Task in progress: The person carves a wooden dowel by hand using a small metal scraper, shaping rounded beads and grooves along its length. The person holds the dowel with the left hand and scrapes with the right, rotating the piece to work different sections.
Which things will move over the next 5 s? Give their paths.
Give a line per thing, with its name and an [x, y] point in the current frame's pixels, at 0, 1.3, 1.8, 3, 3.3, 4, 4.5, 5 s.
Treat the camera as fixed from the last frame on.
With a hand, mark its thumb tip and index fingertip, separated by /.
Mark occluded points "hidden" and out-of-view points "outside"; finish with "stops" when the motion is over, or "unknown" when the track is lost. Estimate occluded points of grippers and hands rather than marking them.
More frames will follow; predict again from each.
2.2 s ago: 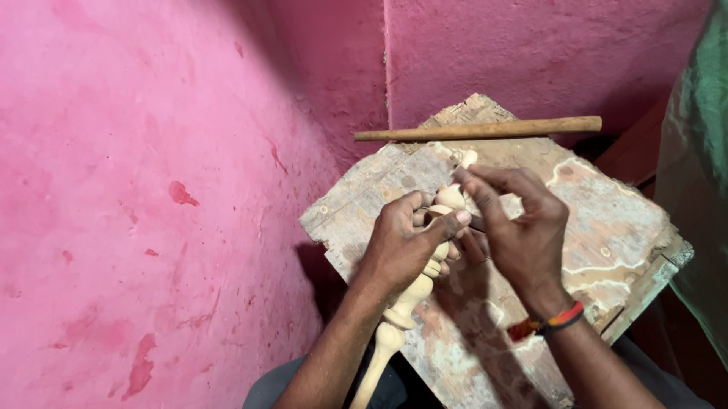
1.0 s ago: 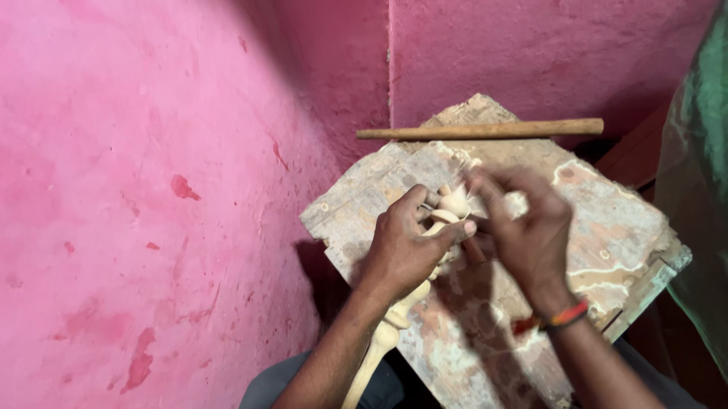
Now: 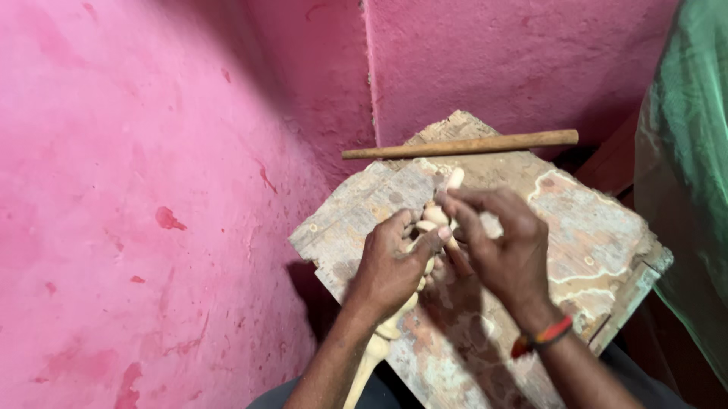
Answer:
small dark tubular scraper: [442, 195] [455, 167] [437, 195] [437, 196] [437, 197] [449, 175] [444, 193] [456, 167]
left hand: [450, 228]/[445, 224] [457, 234]/[439, 224] [445, 223]/[446, 219] [446, 223]/[445, 215] [440, 217]/[447, 216] [447, 229]/[451, 217] [453, 224]/[437, 201] [446, 229]/[439, 215]
right hand: [454, 197]/[455, 192] [463, 192]/[462, 181] [454, 194]/[456, 184] [452, 196]/[454, 183] [450, 197]/[453, 180] [456, 192]/[460, 181] stops

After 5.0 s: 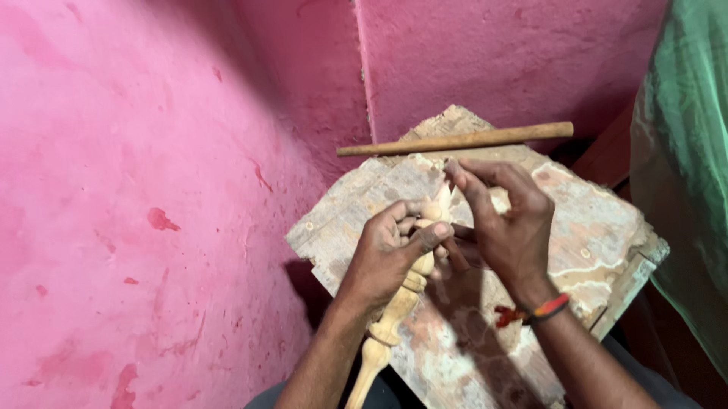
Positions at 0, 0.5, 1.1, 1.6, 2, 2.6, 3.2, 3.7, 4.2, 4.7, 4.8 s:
small dark tubular scraper: [452, 167] [446, 172] [442, 180] [442, 194] [441, 178] [436, 185] [443, 179] [437, 199] [453, 170] [449, 182] [456, 172]
left hand: [443, 229]/[436, 215] [439, 224]/[441, 213] [442, 230]/[442, 214] [450, 235]/[450, 223] [448, 243]/[433, 202] [442, 234]/[438, 218] [451, 236]/[446, 228] [445, 233]/[435, 209] [439, 229]/[441, 220] [447, 236]/[450, 230] [449, 241]/[451, 239]
right hand: [456, 185]/[456, 177] [453, 194]/[455, 184] [451, 195]/[452, 186] [453, 194]/[454, 186] [451, 200]/[453, 188] [445, 197]/[447, 188] [451, 193]/[455, 184] [450, 196]/[453, 185] [458, 190]/[459, 181] [458, 199]/[462, 189] [463, 194]/[464, 182]

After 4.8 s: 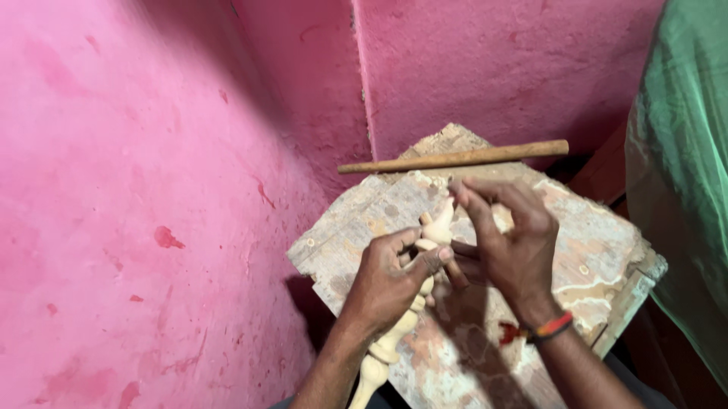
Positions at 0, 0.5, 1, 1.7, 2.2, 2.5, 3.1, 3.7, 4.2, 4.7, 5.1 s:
small dark tubular scraper: [455, 186] [451, 198] [432, 219] [445, 200] [442, 215] [433, 218] [441, 215] [442, 215] [462, 184] [441, 204] [455, 185]
left hand: [448, 254]/[450, 252] [453, 253]/[448, 245] [445, 251]/[447, 235] [448, 254]/[450, 242] [448, 253]/[447, 226] [446, 247]/[442, 216] [452, 249]/[428, 219] [447, 247]/[440, 228] [450, 259]/[441, 246] [447, 248]/[445, 234] [452, 253]/[448, 247]
right hand: [462, 208]/[463, 196] [457, 213]/[459, 203] [444, 219]/[447, 206] [455, 214]/[457, 204] [455, 216]/[456, 206] [450, 215]/[454, 204] [456, 214]/[458, 205] [453, 215]/[456, 202] [466, 204]/[468, 196] [451, 222]/[455, 211] [460, 212]/[463, 201]

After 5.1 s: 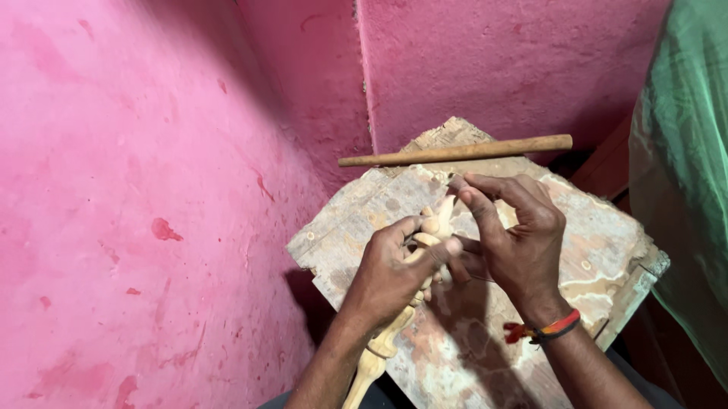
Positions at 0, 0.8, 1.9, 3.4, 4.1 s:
small dark tubular scraper: [457, 183] [450, 199] [442, 210] [445, 210] [458, 186]
left hand: [455, 251]/[450, 245] [447, 253]/[433, 232] [443, 245]/[446, 234] [448, 251]/[443, 241] [450, 257]/[438, 248]
right hand: [463, 210]/[465, 199] [458, 213]/[463, 201] [456, 212]/[460, 199] [455, 222]/[460, 212] [462, 209]/[464, 198]

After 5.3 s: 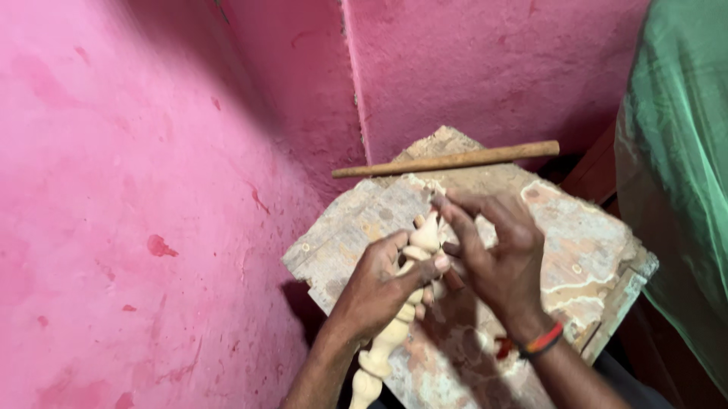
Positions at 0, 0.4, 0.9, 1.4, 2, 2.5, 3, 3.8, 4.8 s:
pale turned wooden spindle: [399, 323] [400, 316] [402, 317] [394, 313] [391, 311] [387, 303] [395, 309] [395, 305] [398, 310]
small dark tubular scraper: [438, 201] [425, 224] [443, 205] [441, 198] [438, 198] [471, 184] [434, 210] [418, 225] [435, 199]
left hand: [443, 264]/[443, 256] [438, 251]/[443, 256] [432, 253]/[439, 262] [416, 253]/[443, 255] [406, 249]/[438, 250] [397, 226]/[416, 240] [401, 230]/[429, 224] [412, 233]/[421, 214] [405, 239]/[430, 227]
right hand: [448, 219]/[450, 207] [442, 228]/[446, 215] [451, 217]/[452, 207] [444, 224]/[448, 207] [447, 226]/[448, 211] [480, 199]/[476, 187] [440, 223]/[437, 218] [431, 228]/[435, 216] [441, 224]/[442, 214]

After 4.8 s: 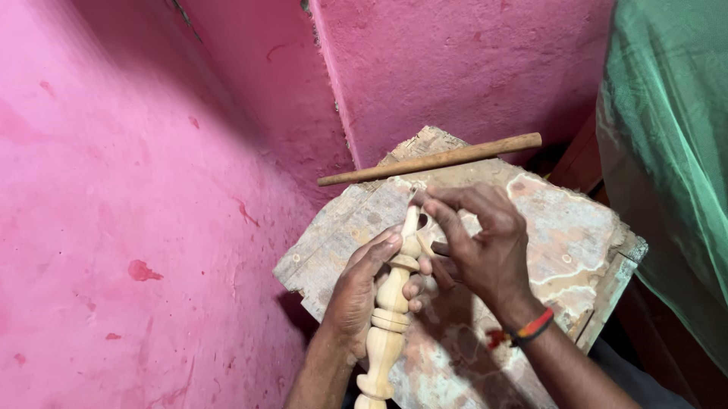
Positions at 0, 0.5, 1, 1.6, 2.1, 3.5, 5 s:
small dark tubular scraper: [420, 199] [407, 228] [410, 225] [406, 229] [419, 200] [417, 205] [424, 197]

